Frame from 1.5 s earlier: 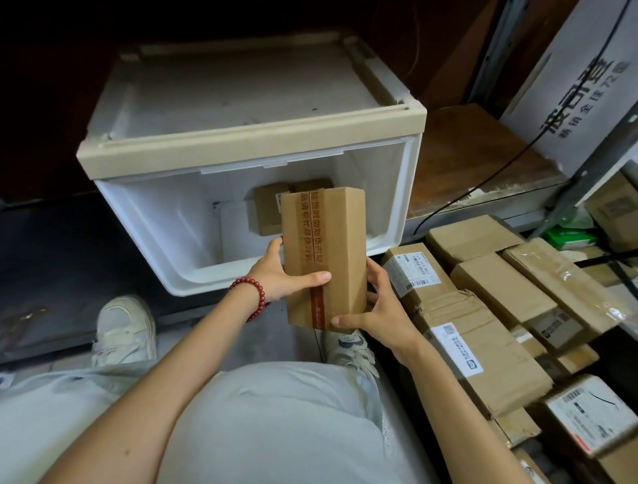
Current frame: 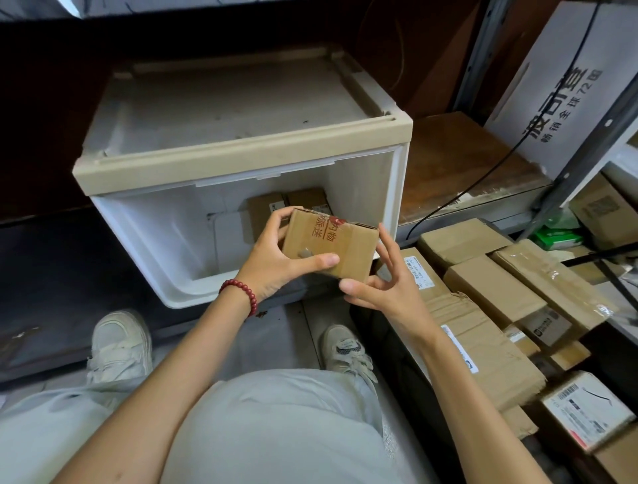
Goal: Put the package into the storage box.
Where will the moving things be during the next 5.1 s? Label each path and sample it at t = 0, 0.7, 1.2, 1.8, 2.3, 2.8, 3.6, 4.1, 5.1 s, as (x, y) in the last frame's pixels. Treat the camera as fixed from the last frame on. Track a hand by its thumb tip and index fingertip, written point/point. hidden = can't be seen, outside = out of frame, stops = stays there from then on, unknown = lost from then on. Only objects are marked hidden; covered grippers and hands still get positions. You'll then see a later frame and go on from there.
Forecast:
cardboard box with red-printed tape: (331, 245) (362, 285) (536, 269) outside outside outside outside outside hidden
left hand: (340, 262)/(307, 210) (350, 224)/(338, 220) (497, 246)/(475, 198) outside outside/(637, 403) (612, 441)/(610, 404) (631, 431)/(629, 391) (475, 292)/(466, 256) (261, 250)/(246, 227)
right hand: (341, 288)/(375, 225) (373, 251)/(382, 233) (538, 231)/(512, 235) outside outside outside outside (522, 323)/(536, 296) (290, 245)/(301, 223)

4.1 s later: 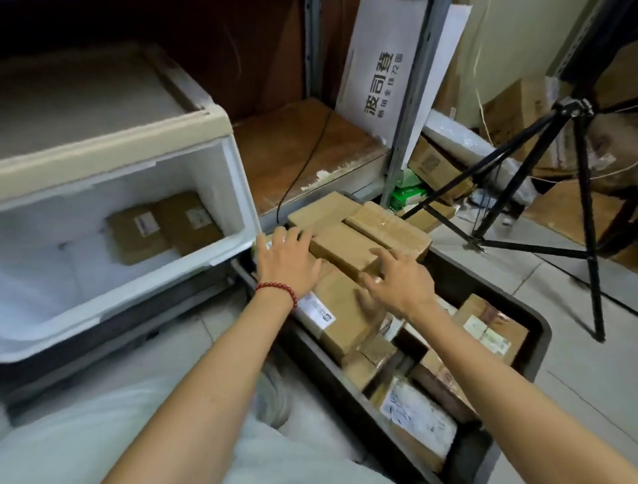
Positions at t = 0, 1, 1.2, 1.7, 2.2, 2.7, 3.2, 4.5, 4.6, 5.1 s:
small cardboard mailer box with wraparound label: (138, 234) (138, 234) (138, 234) (147, 231) (148, 237) (156, 248) (180, 270) (176, 252) (175, 252) (158, 253)
left hand: (320, 255)/(310, 226) (119, 267)/(97, 247) (130, 259)/(115, 242) (135, 250)/(118, 242) (135, 246)/(126, 257) (134, 250)/(113, 260) (154, 288)/(134, 284) (166, 277)/(137, 255) (167, 281)/(139, 259) (161, 271)/(113, 255)
right hand: (359, 270)/(370, 245) (152, 255)/(163, 229) (148, 248)/(163, 235) (148, 244)/(172, 230) (150, 236)/(163, 236) (153, 245)/(164, 248) (185, 278)/(191, 266) (186, 275)/(188, 243) (187, 280)/(182, 247) (187, 305)/(173, 253)

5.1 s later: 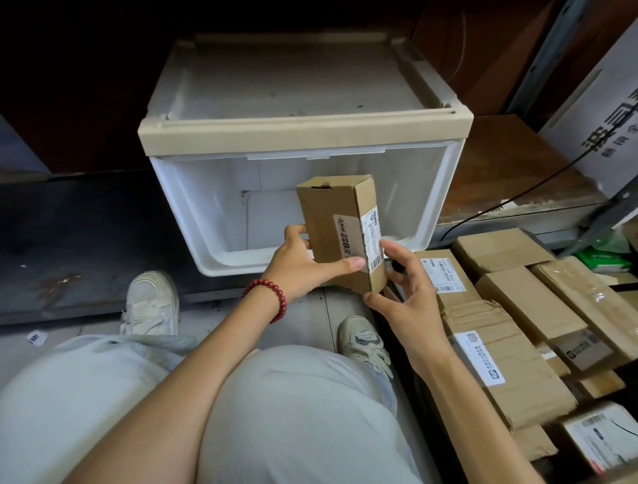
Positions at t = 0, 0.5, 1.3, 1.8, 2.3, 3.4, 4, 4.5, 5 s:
small cardboard mailer box with wraparound label: (343, 234) (348, 230) (359, 237) (431, 231) outside outside outside outside outside
left hand: (363, 258)/(315, 224) (368, 252)/(324, 212) (362, 256)/(347, 226) (398, 234)/(388, 212) (595, 265)/(588, 242) outside outside (628, 386)/(618, 352) (430, 285)/(415, 263)
right hand: (366, 298)/(378, 244) (350, 296)/(370, 238) (366, 276)/(386, 241) (427, 266)/(463, 239) (607, 314)/outside outside outside outside (442, 266)/(443, 248)

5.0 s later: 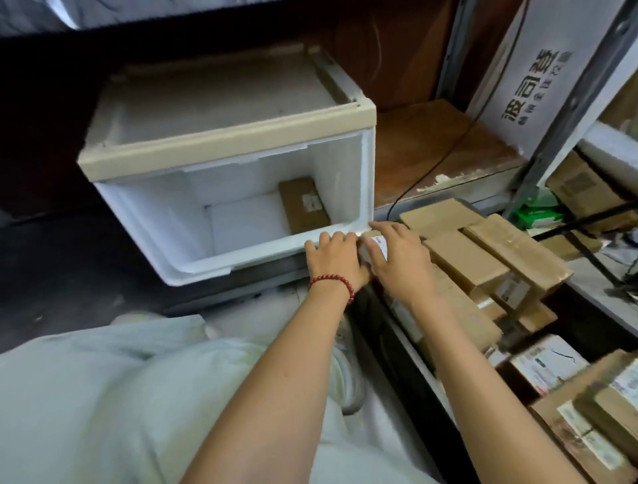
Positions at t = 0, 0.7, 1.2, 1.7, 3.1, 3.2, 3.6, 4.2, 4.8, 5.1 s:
flat cardboard mailer box with white label: (303, 205) (303, 205) (303, 205) (302, 208) (351, 251) (355, 239) (343, 238) (354, 242) (362, 238) (351, 247)
left hand: (366, 256)/(354, 240) (290, 218)/(276, 194) (289, 221)/(277, 209) (288, 218)/(274, 218) (339, 265)/(321, 248) (341, 256)/(323, 237) (341, 250)/(323, 244) (339, 246)/(325, 230) (341, 248)/(330, 231) (338, 225)/(334, 217)
right hand: (369, 237)/(372, 222) (307, 223)/(312, 208) (304, 215)/(315, 203) (298, 216)/(311, 215) (370, 264)/(375, 255) (378, 259)/(383, 245) (360, 266)/(373, 240) (374, 284)/(383, 259) (376, 284)/(386, 259) (376, 257)/(369, 256)

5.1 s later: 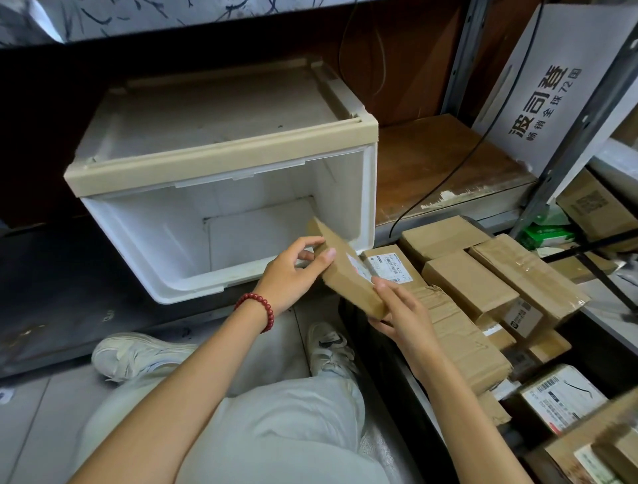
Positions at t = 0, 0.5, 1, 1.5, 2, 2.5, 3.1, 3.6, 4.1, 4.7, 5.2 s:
flat cardboard mailer box with white label: (349, 267) (353, 263) (341, 292) (401, 275) (560, 306) (625, 372) outside (596, 380) (582, 381) (589, 387) (569, 384)
left hand: (333, 247)/(330, 237) (342, 271)/(329, 246) (326, 242)/(323, 235) (356, 290)/(353, 263) (545, 322)/(521, 254) (635, 426)/(610, 343) outside (584, 424)/(570, 364) (584, 425)/(559, 368) (576, 400)/(558, 366) (557, 338)/(545, 310)
right hand: (374, 281)/(367, 279) (380, 279)/(380, 260) (371, 285)/(379, 265) (428, 281)/(450, 273) (581, 317)/(621, 320) (636, 393)/outside outside outside outside outside (531, 360)/(565, 334)

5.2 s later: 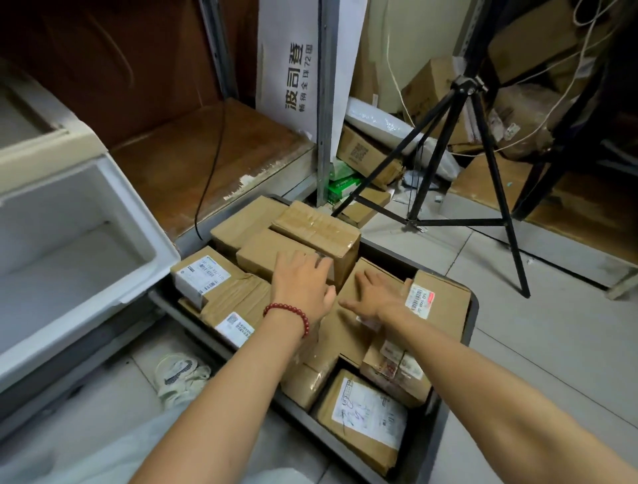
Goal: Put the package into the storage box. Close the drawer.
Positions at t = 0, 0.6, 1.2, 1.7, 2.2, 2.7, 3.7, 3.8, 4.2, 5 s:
brown-taped cardboard box with large Chinese-character label: hidden hidden hidden outside outside outside outside outside outside (23, 351)
left hand: (336, 279)/(326, 259) (310, 266)/(299, 247) (271, 257)/(257, 230) (82, 190)/(40, 141) unknown
right hand: (339, 298)/(357, 266) (335, 305)/(355, 269) (347, 287)/(361, 243) (208, 190)/(225, 120) outside outside outside/(48, 245) (2, 354)/(60, 251) (60, 375)/(72, 288) (86, 339)/(124, 280)

